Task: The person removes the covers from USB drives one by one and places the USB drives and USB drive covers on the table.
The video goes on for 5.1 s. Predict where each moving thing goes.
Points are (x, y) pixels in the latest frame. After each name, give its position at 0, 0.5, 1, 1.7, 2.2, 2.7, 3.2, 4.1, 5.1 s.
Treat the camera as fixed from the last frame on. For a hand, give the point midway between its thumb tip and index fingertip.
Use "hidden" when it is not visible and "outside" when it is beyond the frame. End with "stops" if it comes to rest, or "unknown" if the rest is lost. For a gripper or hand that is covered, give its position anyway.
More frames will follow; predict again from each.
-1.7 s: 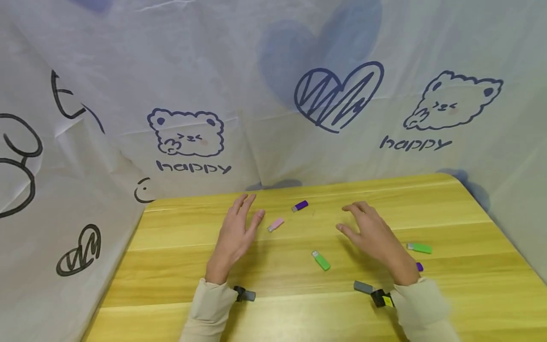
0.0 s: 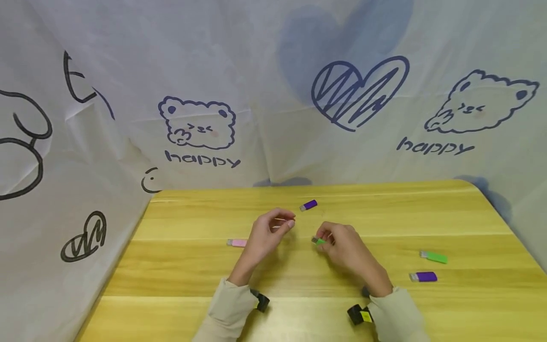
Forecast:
green USB drive: (320, 241) (311, 225) (304, 224) (300, 227) (299, 228) (298, 230) (307, 230) (327, 212) (327, 213)
clear USB cap: (314, 239) (305, 223) (298, 221) (296, 224) (295, 225) (294, 226) (272, 214) (277, 218) (281, 221)
left hand: (291, 217) (293, 216) (295, 217) (293, 219) (292, 219) (292, 219) (273, 210) (275, 214) (279, 218)
right hand: (313, 240) (306, 221) (300, 221) (296, 224) (296, 224) (296, 227) (303, 226) (323, 206) (324, 205)

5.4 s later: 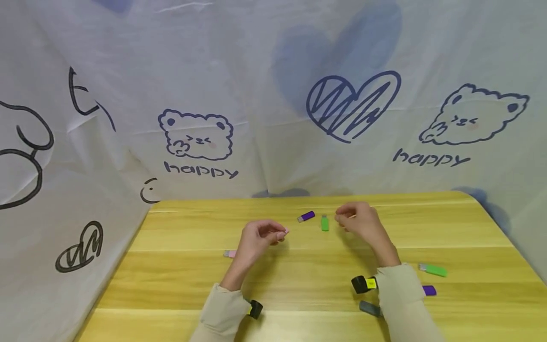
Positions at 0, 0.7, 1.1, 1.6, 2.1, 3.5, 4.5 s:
clear USB cap: (285, 232) hidden hidden hidden (315, 227) hidden hidden
left hand: (282, 229) (310, 219) (314, 221) (313, 219) (295, 212) (260, 208) (258, 208)
right hand: (331, 213) (358, 208) (363, 210) (365, 210) (355, 212) (296, 213) (296, 215)

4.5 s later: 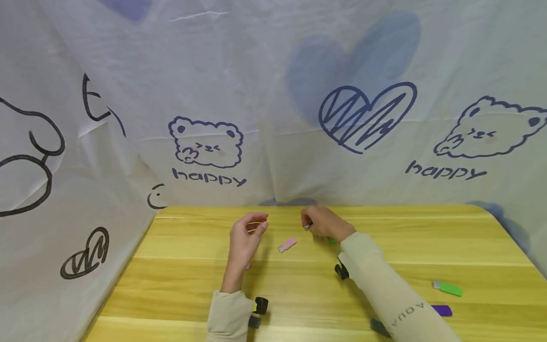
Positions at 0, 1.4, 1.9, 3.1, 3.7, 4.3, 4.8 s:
purple USB drive: (309, 226) (320, 219) (320, 224) (306, 234) (304, 234) (308, 237) (325, 228)
clear USB cap: (306, 228) (314, 219) (313, 221) (299, 229) (298, 229) (281, 221) (286, 224)
left hand: (266, 217) (277, 219) (284, 222) (296, 224) (296, 224) (281, 217) (284, 221)
right hand: (304, 224) (312, 218) (313, 222) (300, 228) (299, 230) (304, 231) (319, 223)

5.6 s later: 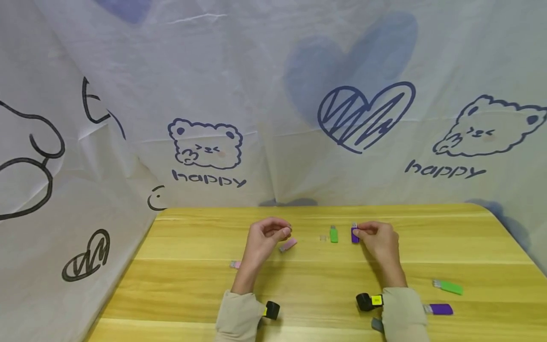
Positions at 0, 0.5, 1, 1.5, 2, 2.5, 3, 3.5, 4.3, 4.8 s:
clear USB cap: (290, 229) (291, 230) (300, 232) (326, 230) (346, 231) (346, 234) (347, 237) stops
left hand: (287, 225) (288, 226) (296, 229) (321, 229) (341, 228) (345, 234) (346, 231) (332, 218) (314, 215) (313, 216)
right hand: (350, 225) (350, 227) (353, 226) (370, 220) (379, 219) (385, 220) (385, 221) (379, 221) (374, 225) (400, 248)

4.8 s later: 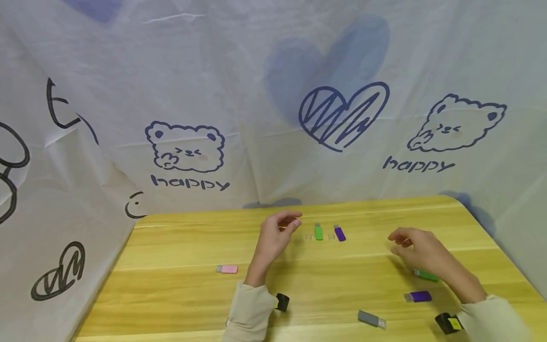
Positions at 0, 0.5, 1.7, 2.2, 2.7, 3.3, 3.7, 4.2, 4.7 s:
green USB drive: (426, 275) (423, 273) (420, 263) (397, 246) (359, 230) (321, 221) (314, 223) (310, 227) (310, 227)
clear USB cap: (416, 272) (416, 272) (414, 260) (390, 243) (353, 228) (315, 219) (309, 219) (305, 222) (305, 222)
right hand: (381, 241) (407, 268) (407, 260) (384, 243) (349, 226) (314, 219) (309, 219) (305, 223) (304, 224)

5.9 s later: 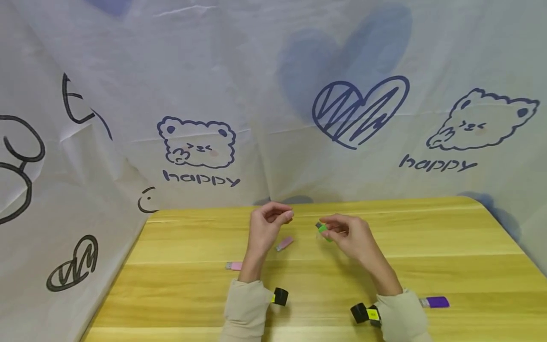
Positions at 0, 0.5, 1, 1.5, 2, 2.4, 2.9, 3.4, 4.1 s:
green USB drive: (322, 230) (318, 226) (307, 224) (308, 228) stops
clear USB cap: (291, 213) (290, 212) (289, 212) (289, 213) (289, 214) (288, 216) (289, 225) (294, 231) (294, 232)
left hand: (289, 209) (288, 209) (287, 210) (287, 211) (286, 212) (284, 213) (286, 221) (291, 224) (292, 226)
right hand: (316, 224) (312, 221) (303, 217) (304, 221) (303, 223) (303, 221) (323, 217) (356, 222) (381, 221)

